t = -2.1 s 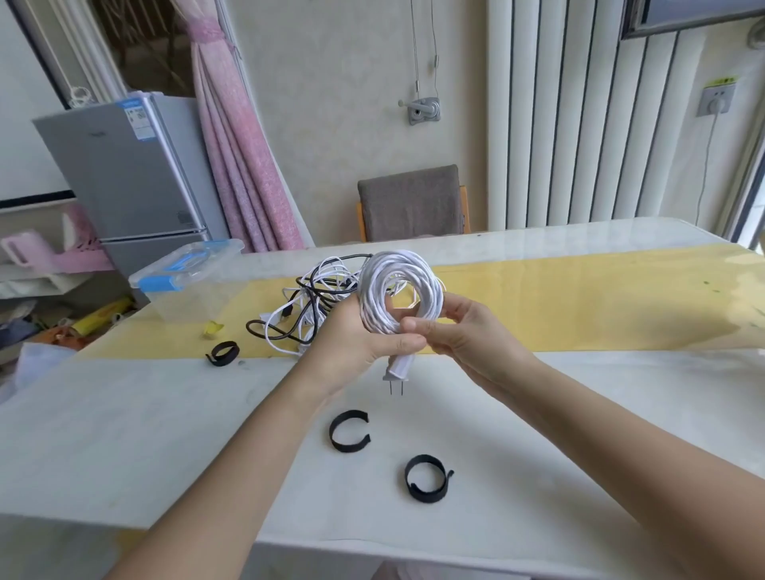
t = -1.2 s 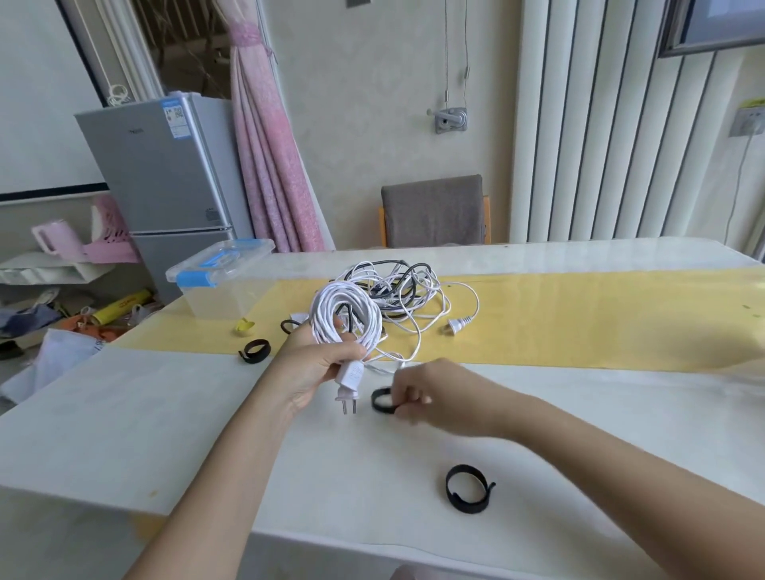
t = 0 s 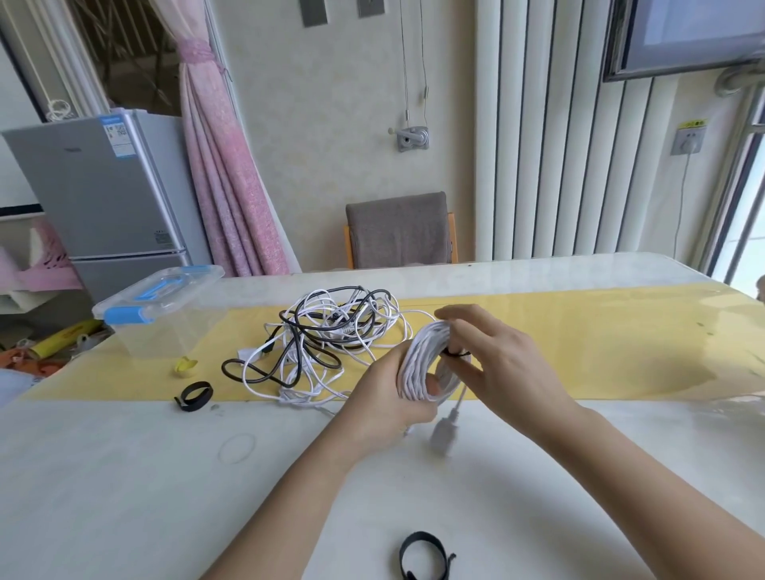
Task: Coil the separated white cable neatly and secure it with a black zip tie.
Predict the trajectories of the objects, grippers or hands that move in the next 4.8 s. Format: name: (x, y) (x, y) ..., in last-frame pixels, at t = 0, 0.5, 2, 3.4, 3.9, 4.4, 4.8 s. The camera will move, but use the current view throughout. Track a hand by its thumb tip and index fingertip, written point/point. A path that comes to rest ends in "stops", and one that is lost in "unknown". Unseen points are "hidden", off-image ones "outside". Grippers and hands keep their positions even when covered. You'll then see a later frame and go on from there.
coiled white cable: (428, 362) (425, 374) (422, 328) (436, 345) (437, 350) (440, 361) (448, 370)
black cable tie strap: (454, 354) (444, 352) (449, 331) (456, 300) (450, 319) (446, 332) (448, 341)
left hand: (437, 406)/(446, 353) (417, 326)/(435, 338) (405, 298)/(418, 323) (461, 316)/(469, 313) (441, 311)/(456, 297) (450, 310)/(462, 316) (454, 323)/(458, 324)
right hand: (451, 355)/(456, 349) (432, 346)/(449, 351) (434, 333)/(442, 343) (456, 329)/(456, 334) (455, 326)/(462, 329) (451, 325)/(454, 325) (454, 323)/(455, 325)

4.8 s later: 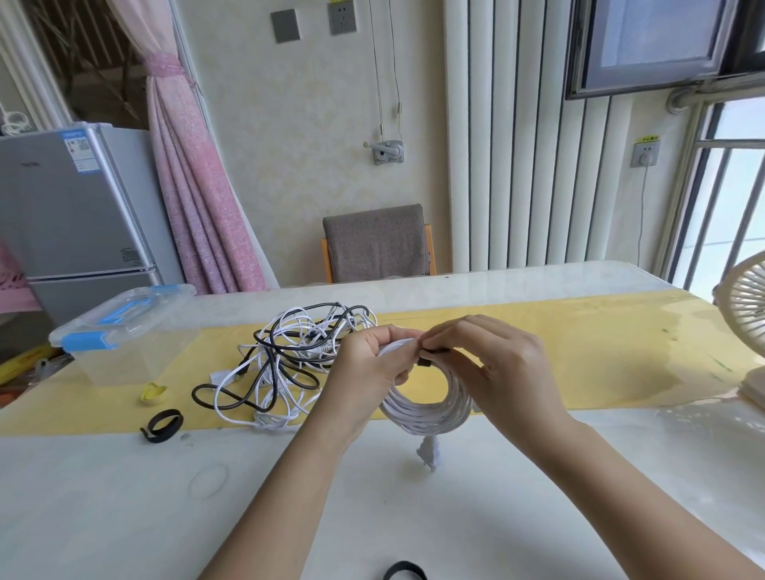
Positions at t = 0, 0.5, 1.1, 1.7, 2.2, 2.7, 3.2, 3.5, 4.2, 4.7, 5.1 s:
coiled white cable: (426, 390) (431, 386) (435, 389) (442, 391) (412, 396) (443, 344) (325, 258) (226, 247) (202, 292) (151, 292) (120, 322)
black cable tie strap: (424, 360) (432, 353) (443, 347) (442, 362) (413, 370) (455, 327) (332, 255) (235, 244) (208, 284) (156, 280) (123, 315)
transparent storage box with blue latches: (128, 344) (128, 344) (128, 344) (128, 344) (128, 344) (128, 344) (128, 344) (128, 344) (127, 340) (97, 383) (82, 402)
transparent lid with blue handle: (126, 312) (126, 312) (126, 312) (126, 312) (126, 312) (126, 312) (126, 312) (126, 312) (116, 311) (86, 346) (73, 360)
left hand: (430, 342)/(434, 342) (436, 348)/(430, 346) (440, 352)/(438, 350) (445, 338)/(434, 339) (402, 329)/(394, 333) (425, 361)/(420, 385) (320, 300)/(330, 284) (225, 282)/(231, 269) (86, 363)/(89, 338) (31, 407)/(38, 381) (30, 431)/(2, 411)
right hand: (430, 342)/(431, 344) (434, 338)/(440, 341) (432, 343)/(451, 343) (446, 338)/(457, 369) (406, 345)/(412, 396) (461, 311)/(431, 341) (332, 244)/(316, 262) (193, 232)/(192, 256) (186, 312)/(205, 292) (137, 313)/(158, 287) (128, 345)/(126, 337)

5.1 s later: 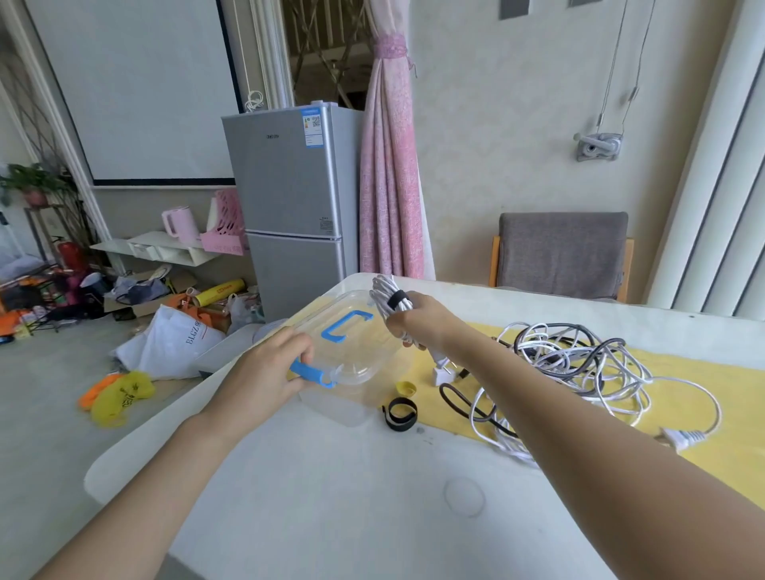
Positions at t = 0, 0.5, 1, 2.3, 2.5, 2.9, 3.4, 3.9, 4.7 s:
coiled white cable: (392, 305) (406, 303) (426, 308) (424, 304) (416, 285) (454, 250) (410, 260) (372, 281) hidden
black cable tie strap: (396, 299) (416, 305) (440, 307) (438, 290) (432, 268) (473, 234) (434, 249) (392, 271) hidden
transparent lid with blue handle: (347, 330) (348, 331) (347, 335) (351, 323) (352, 330) (309, 369) (305, 508) (309, 500) (309, 500)
left hand: (307, 385)/(304, 366) (328, 318)/(327, 336) (377, 301)/(390, 302) (335, 289)/(322, 282) (328, 275)/(325, 286) (312, 316)/(303, 325) (317, 453)/(328, 439) (304, 324)/(294, 347) (328, 364)/(309, 324)
right hand: (397, 329)/(394, 320) (408, 329)/(403, 315) (427, 330)/(419, 316) (417, 322)/(409, 315) (409, 302)/(397, 299) (443, 267)/(435, 264) (404, 252)/(392, 260) (377, 265)/(374, 268) (351, 366)/(358, 368)

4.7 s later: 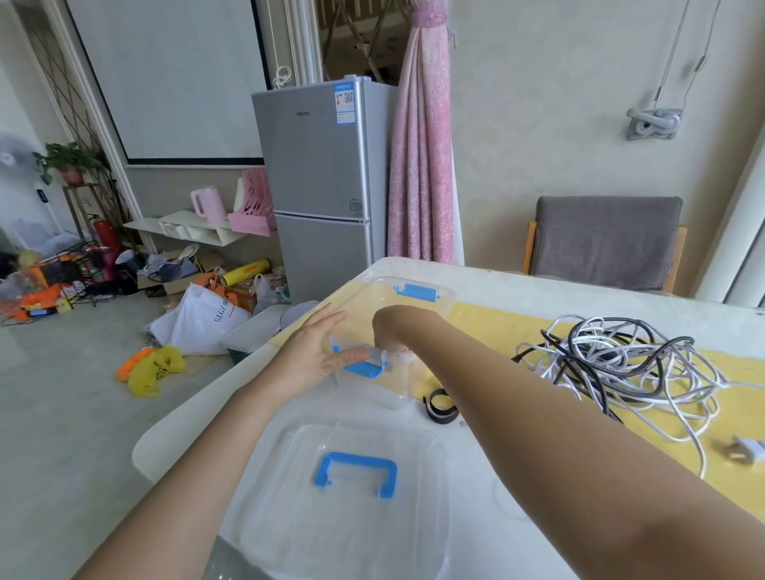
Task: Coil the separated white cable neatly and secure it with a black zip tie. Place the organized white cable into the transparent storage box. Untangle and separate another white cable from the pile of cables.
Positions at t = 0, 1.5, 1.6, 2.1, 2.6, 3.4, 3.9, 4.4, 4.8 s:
black cable tie strap: hidden outside outside (539, 508) stops
tangle of black and white cables: (622, 371) (622, 371) (622, 371) (622, 371) (622, 371) (601, 380) (619, 390) (597, 365) (608, 390)
loose white power cable: (735, 409) (735, 409) (735, 409) (735, 409) outside outside outside outside outside
left hand: (376, 353)/(349, 310) outside outside (528, 497)/(498, 481) (735, 507)/(725, 447) (690, 431)/(685, 390) (746, 405)/(752, 410) (660, 403)/(602, 350) (651, 410)/(652, 406)
right hand: (391, 354)/(399, 357) outside outside (719, 512)/(676, 453) outside outside (739, 465)/(728, 469) outside outside

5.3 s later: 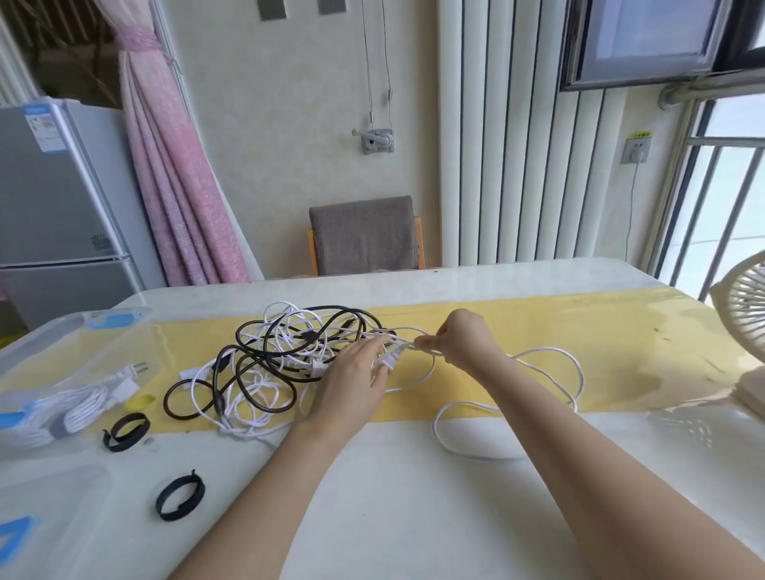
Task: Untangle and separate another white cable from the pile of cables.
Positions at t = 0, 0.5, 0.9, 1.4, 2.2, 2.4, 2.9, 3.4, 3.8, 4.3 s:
tangle of black and white cables: (285, 362) (285, 366) (286, 367) (287, 366) (282, 366) (284, 368) (300, 355) (302, 362) (295, 361) (300, 370)
loose white power cable: (526, 389) (498, 409) (501, 406) (504, 407) (536, 404) (493, 440) (543, 383) (541, 402) (522, 408) (515, 407)
left hand: (381, 361)/(386, 331) (389, 370)/(386, 362) (370, 374)/(377, 373) (370, 367)/(371, 352) (371, 338)/(366, 347) (336, 326)/(348, 345) (329, 315)/(311, 353) (310, 335)/(307, 327) (303, 329)/(287, 359) (282, 378)/(313, 361)
right hand: (418, 338)/(448, 352) (407, 337)/(400, 339) (409, 359)/(405, 363) (480, 285)/(458, 275) (393, 367)/(424, 363) (385, 308)/(434, 334) (464, 255)/(494, 292) (391, 322)/(396, 276) (388, 367)/(373, 376) (374, 345)/(367, 345)

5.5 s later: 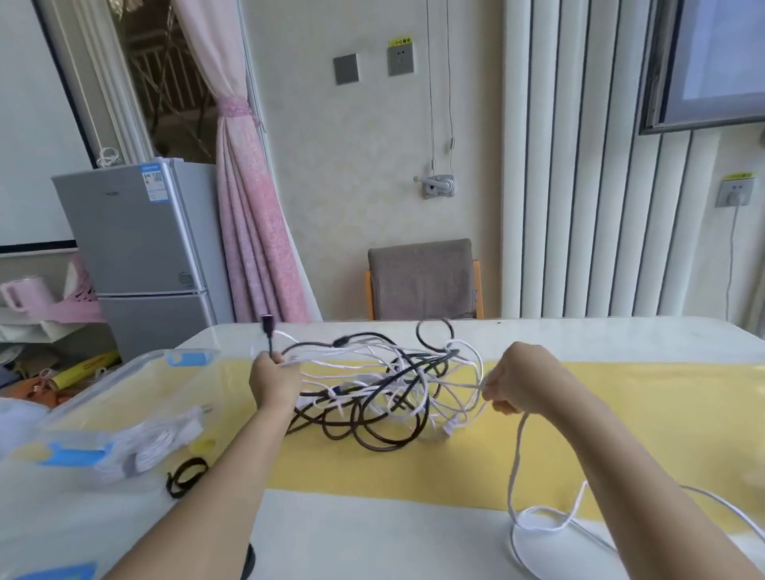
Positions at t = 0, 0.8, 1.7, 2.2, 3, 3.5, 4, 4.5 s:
tangle of black and white cables: (373, 385) (399, 396) (391, 425) (388, 428) (358, 382) (380, 406) (372, 401) (373, 410)
loose white power cable: (550, 508) (570, 516) (591, 525) (610, 517) (590, 518) (587, 518) (609, 524) (624, 527)
left hand: (290, 365)/(285, 364) (421, 380)/(430, 370) (410, 399)/(414, 400) (425, 410)/(404, 401) (298, 368)/(301, 355) (353, 390)/(323, 381) (394, 407)/(410, 392) (384, 406)/(370, 385)
right hand: (492, 391)/(493, 401) (492, 389)/(451, 394) (437, 413)/(410, 431) (435, 411)/(420, 419) (413, 374)/(384, 381) (456, 400)/(428, 405) (437, 404)/(427, 429) (412, 430)/(412, 458)

